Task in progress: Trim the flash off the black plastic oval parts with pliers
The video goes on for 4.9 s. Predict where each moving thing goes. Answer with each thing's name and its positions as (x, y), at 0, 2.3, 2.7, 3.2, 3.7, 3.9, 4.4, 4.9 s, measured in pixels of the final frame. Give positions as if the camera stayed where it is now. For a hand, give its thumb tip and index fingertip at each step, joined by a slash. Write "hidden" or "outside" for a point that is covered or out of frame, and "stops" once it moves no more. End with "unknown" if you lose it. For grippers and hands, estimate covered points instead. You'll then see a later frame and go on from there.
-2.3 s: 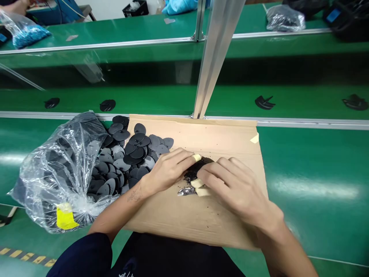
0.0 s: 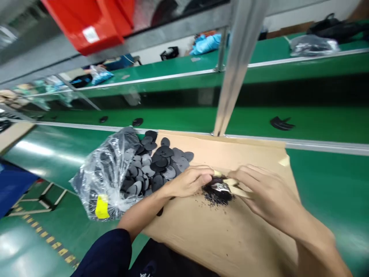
cream-handled cutting pliers: (231, 187) (272, 189) stops
black plastic oval assembly: (216, 187) (168, 126) stops
curved black plastic part: hidden (277, 148) (225, 173) (232, 163) (222, 161) (219, 161) (218, 163) (217, 164)
black plastic oval disc: (160, 211) (143, 210) (179, 193) (222, 165) (207, 154) (202, 153) (205, 159) (204, 161)
left hand: (214, 176)/(218, 181) (144, 211)/(144, 213) (177, 191)/(184, 188) (225, 176)/(226, 162) (207, 156)/(211, 153) (202, 150)/(203, 144) (205, 156)/(211, 145) (206, 156)/(211, 146)
right hand: (231, 180)/(226, 181) (283, 146)/(265, 144) (221, 158)/(213, 161) (225, 152)/(220, 154) (221, 148)/(211, 150) (214, 152)/(207, 156) (210, 158)/(211, 159) (208, 159)/(212, 162)

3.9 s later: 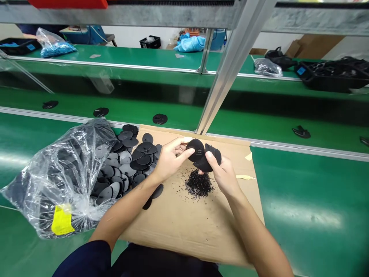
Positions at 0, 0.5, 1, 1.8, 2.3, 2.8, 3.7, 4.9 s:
curved black plastic part: (209, 158) (209, 159) (208, 161) (208, 161) (208, 161) (203, 169) (203, 171) (196, 167)
black plastic oval disc: (195, 150) (197, 156) (197, 158) (198, 159) (200, 159) hidden hidden hidden
left hand: (194, 147)/(194, 141) (197, 152)/(203, 142) (198, 153)/(203, 144) (198, 154)/(204, 144) (203, 158)/(202, 155) (203, 173)/(208, 160) (205, 173)/(210, 164) (202, 167)/(201, 162)
right hand: (206, 149)/(197, 153) (202, 155)/(201, 155) (201, 156)/(202, 159) (201, 157)/(203, 160) (204, 160)/(204, 160) (209, 169)/(200, 165) (209, 171)/(201, 165) (249, 168)/(237, 172)

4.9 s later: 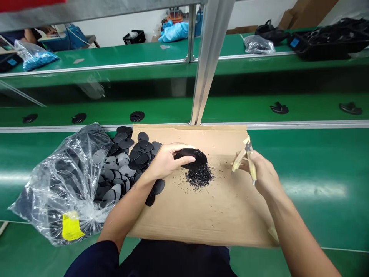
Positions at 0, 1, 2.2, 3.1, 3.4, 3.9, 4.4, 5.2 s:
cream-handled cutting pliers: (247, 158) (217, 170) (216, 171) (216, 180) (227, 169) (219, 172) stops
curved black plastic part: (191, 158) (198, 164) (199, 168) (200, 173) (202, 168) (205, 171) (205, 171) (207, 174)
left hand: (196, 156)/(195, 152) (198, 166)/(204, 160) (199, 171)/(205, 167) (195, 168)/(203, 169) (192, 165)/(203, 164) (197, 169)/(207, 167) stops
right hand: (246, 151)/(234, 157) (211, 172)/(209, 157) (214, 171)/(208, 161) (212, 177)/(208, 167) (219, 168)/(218, 155) (214, 173)/(213, 161) stops

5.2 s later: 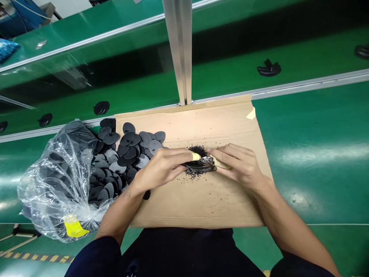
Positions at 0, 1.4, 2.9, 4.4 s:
cream-handled cutting pliers: (215, 162) (214, 163) (209, 158) (240, 144)
left hand: (188, 162)/(198, 160) (187, 163)/(195, 160) (188, 167)/(189, 160) (199, 158)/(194, 163)
right hand: (211, 162)/(205, 150) (209, 163)/(203, 152) (215, 152)/(206, 151) (210, 160)/(203, 160)

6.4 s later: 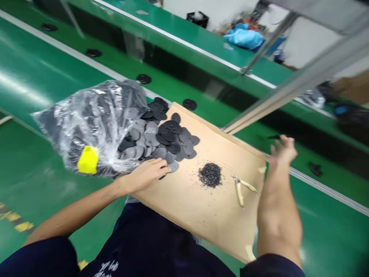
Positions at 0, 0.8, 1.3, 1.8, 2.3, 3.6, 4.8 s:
curved black plastic part: hidden (246, 151) (248, 151) (249, 156) (252, 156) (249, 154) (248, 160)
black plastic oval disc: (163, 171) (243, 140) (238, 142) (241, 149) (242, 152) (240, 149) hidden
left hand: (161, 171)/(166, 173) (240, 136)/(238, 136) (229, 141)/(234, 147) (229, 146)/(235, 153) (232, 147)/(240, 154) (242, 149)/(241, 147) (240, 156)/(244, 153)

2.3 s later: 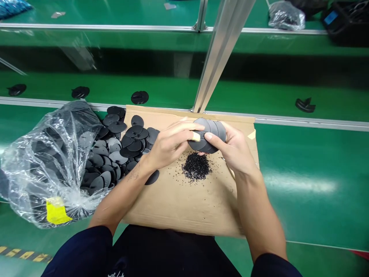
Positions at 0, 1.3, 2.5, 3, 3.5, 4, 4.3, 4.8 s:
curved black plastic part: (212, 135) (207, 134) (207, 143) (200, 154) (200, 155) (203, 160) stops
left hand: (187, 134)/(198, 138) (197, 133)/(200, 128) (195, 143)/(200, 136) (206, 159)/(209, 141) (204, 158)/(208, 146) (206, 164)/(210, 149) (207, 162)/(209, 147) (209, 166)/(212, 150)
right hand: (205, 130)/(202, 126) (200, 133)/(202, 134) (203, 143)/(200, 142) (206, 149)/(197, 146) (206, 152)/(197, 146) (209, 154)/(198, 148) (208, 155)/(198, 148) (212, 155)/(201, 147)

